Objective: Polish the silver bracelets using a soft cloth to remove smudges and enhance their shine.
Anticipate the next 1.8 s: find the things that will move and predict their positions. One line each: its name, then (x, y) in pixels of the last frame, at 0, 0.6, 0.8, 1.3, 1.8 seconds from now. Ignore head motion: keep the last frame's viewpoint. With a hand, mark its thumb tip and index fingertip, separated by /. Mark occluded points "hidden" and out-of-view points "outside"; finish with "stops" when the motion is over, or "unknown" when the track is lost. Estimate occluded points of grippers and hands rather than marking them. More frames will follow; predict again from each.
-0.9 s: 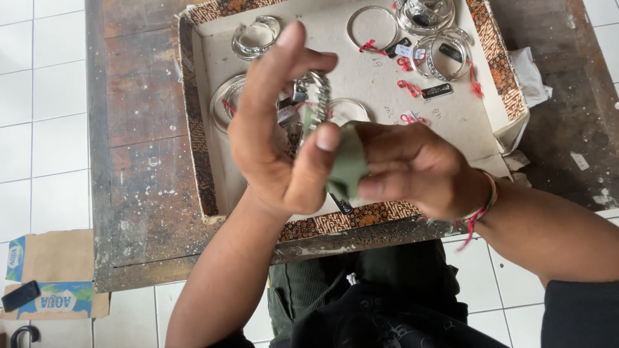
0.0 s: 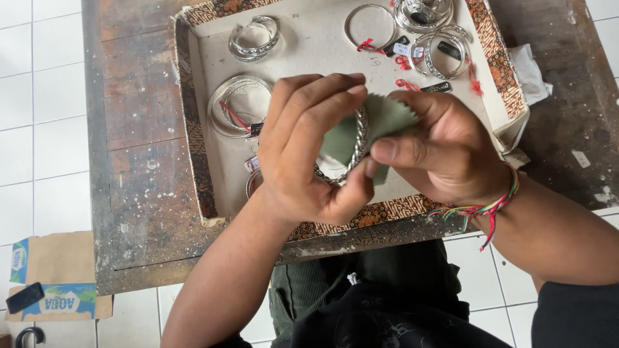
twisted silver bracelet: (348, 145) (350, 136) (356, 123) (351, 97) (375, 112)
green polishing cloth: (369, 128) (372, 142) (370, 135) (359, 99) (343, 132)
left hand: (369, 158)/(359, 94) (371, 157)/(339, 143) (377, 152)/(354, 96) (374, 111)/(369, 99) (345, 109)/(359, 112)
right hand: (380, 150)/(371, 135) (374, 138)/(376, 121) (383, 133)/(370, 130) (365, 124)/(398, 124) (390, 151)/(379, 45)

